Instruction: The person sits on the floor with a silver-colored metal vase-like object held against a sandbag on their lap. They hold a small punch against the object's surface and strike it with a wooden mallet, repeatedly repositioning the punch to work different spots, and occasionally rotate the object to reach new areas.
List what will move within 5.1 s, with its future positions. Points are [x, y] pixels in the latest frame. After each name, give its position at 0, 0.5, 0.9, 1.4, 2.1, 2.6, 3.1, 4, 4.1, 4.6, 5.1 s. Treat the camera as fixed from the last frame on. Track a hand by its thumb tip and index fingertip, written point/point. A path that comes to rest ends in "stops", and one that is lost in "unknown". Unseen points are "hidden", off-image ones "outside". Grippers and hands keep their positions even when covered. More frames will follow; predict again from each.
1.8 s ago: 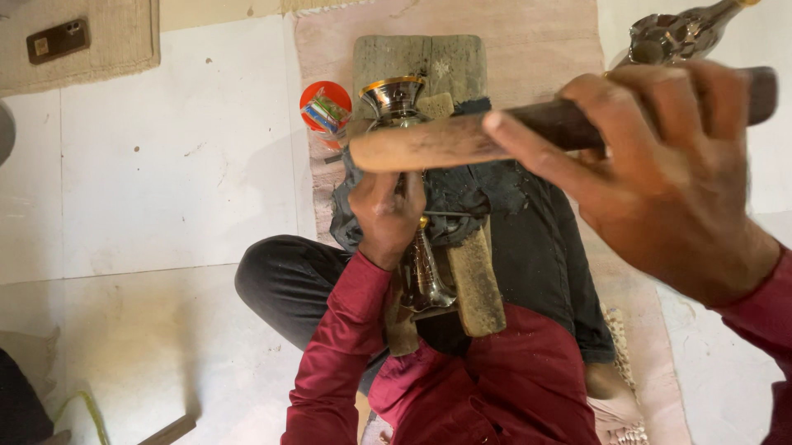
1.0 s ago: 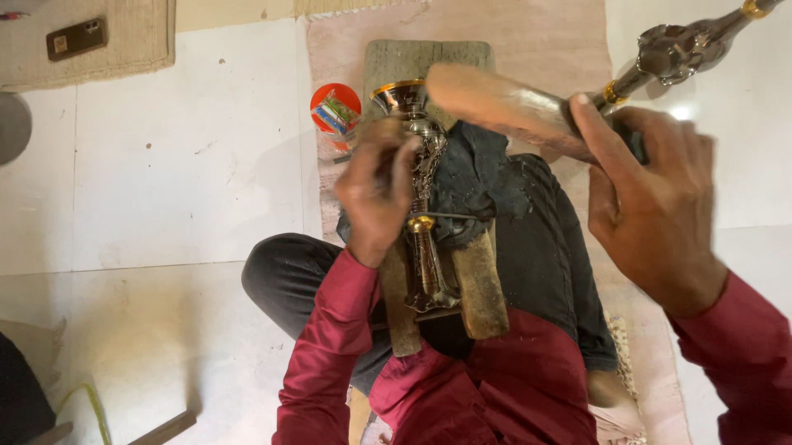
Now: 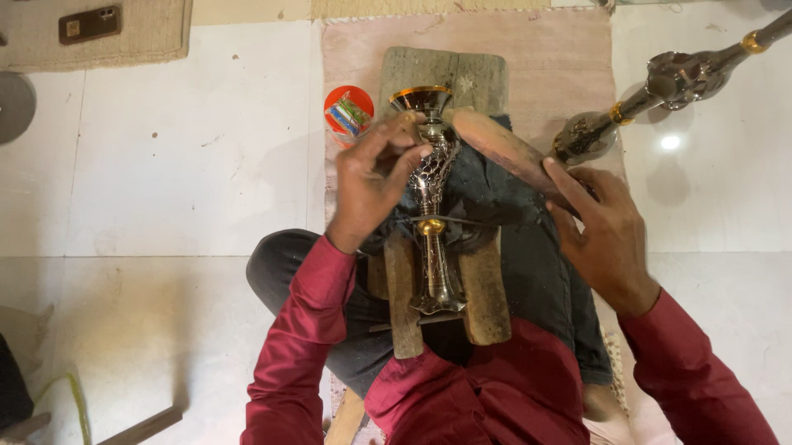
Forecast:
wooden mallet: [526, 163] [566, 126] [459, 189] [537, 134] [613, 122] [545, 144] [498, 96] [527, 133] [537, 135] [529, 157] [577, 122]
small wooden-handled punch: [412, 127] [398, 166] [399, 166] [432, 147] [441, 146] [382, 158] [390, 170] [395, 190] [374, 189] [455, 122] [462, 117]
left hand: [425, 154]/[417, 115] [419, 164]/[399, 158] [428, 167]/[415, 160] [431, 162]/[433, 137] [433, 164]/[437, 134] [412, 164]/[376, 137] [413, 165]/[393, 158] [413, 170]/[388, 157] [393, 164]/[374, 161] [453, 150]/[459, 107] [454, 146]/[459, 99]
right hand: [554, 205]/[550, 160] [598, 141]/[564, 115] [533, 174]/[468, 163] [593, 165]/[563, 128] [626, 150]/[585, 125] [592, 167]/[558, 136] [564, 114]/[490, 91] [510, 170]/[452, 142] [550, 166]/[502, 128] [555, 201]/[558, 151] [601, 158]/[606, 108]

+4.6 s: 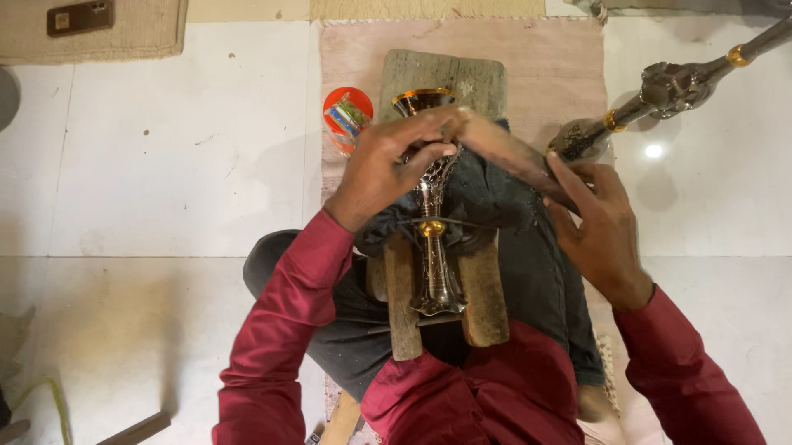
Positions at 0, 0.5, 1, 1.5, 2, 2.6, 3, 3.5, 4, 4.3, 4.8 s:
wooden mallet: [526, 161] [574, 127] [602, 101] [621, 104] [587, 121] [545, 163] [573, 141] [624, 123] [586, 142] [633, 139] [611, 152]
small wooden-handled punch: [455, 125] [463, 119] [466, 118] [469, 119] [472, 121] [473, 126] [476, 126] [479, 129] [479, 132] [484, 132] [488, 130]
left hand: [453, 152]/[460, 109] [454, 148]/[461, 101] [454, 146]/[465, 98] [458, 148]/[469, 98] [457, 149]/[473, 99] [454, 152]/[476, 106] [457, 152]/[478, 109] [461, 152]/[485, 107] [462, 156]/[484, 112] [456, 159]/[487, 119] [461, 156]/[490, 115]
right hand: [551, 204]/[555, 155] [597, 163]/[603, 113] [625, 144]/[651, 78] [621, 158]/[636, 99] [617, 158]/[638, 104] [566, 206]/[561, 157] [597, 184]/[605, 131] [613, 180]/[638, 126] [619, 184]/[646, 135] [609, 186]/[658, 133] [619, 192]/[643, 150]

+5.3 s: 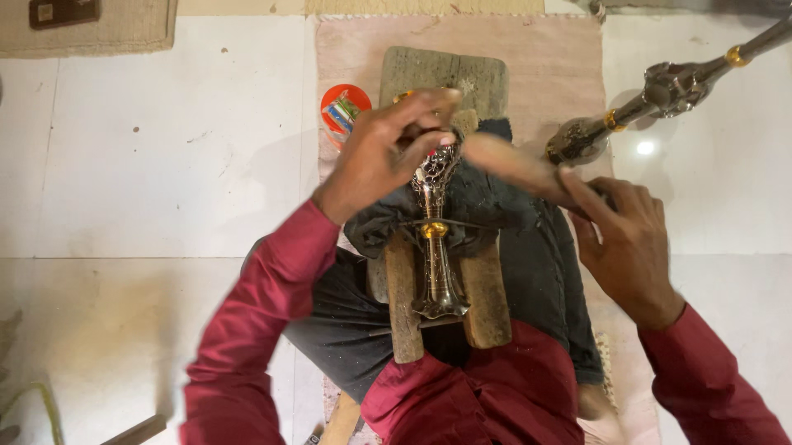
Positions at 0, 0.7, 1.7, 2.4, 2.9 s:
wooden mallet: [538, 176] [582, 138] [520, 161] [579, 146] [535, 154]
small wooden-handled punch: [445, 109] [411, 172] hidden hidden hidden
left hand: [450, 132]/[459, 91] [422, 168]/[407, 163] [432, 182]/[413, 163] [421, 177]/[416, 156] [417, 183]/[419, 171]
right hand: [576, 215]/[569, 173] [592, 150]/[553, 124] [585, 164]/[528, 157] [605, 159]/[535, 157] [610, 156]/[546, 142]

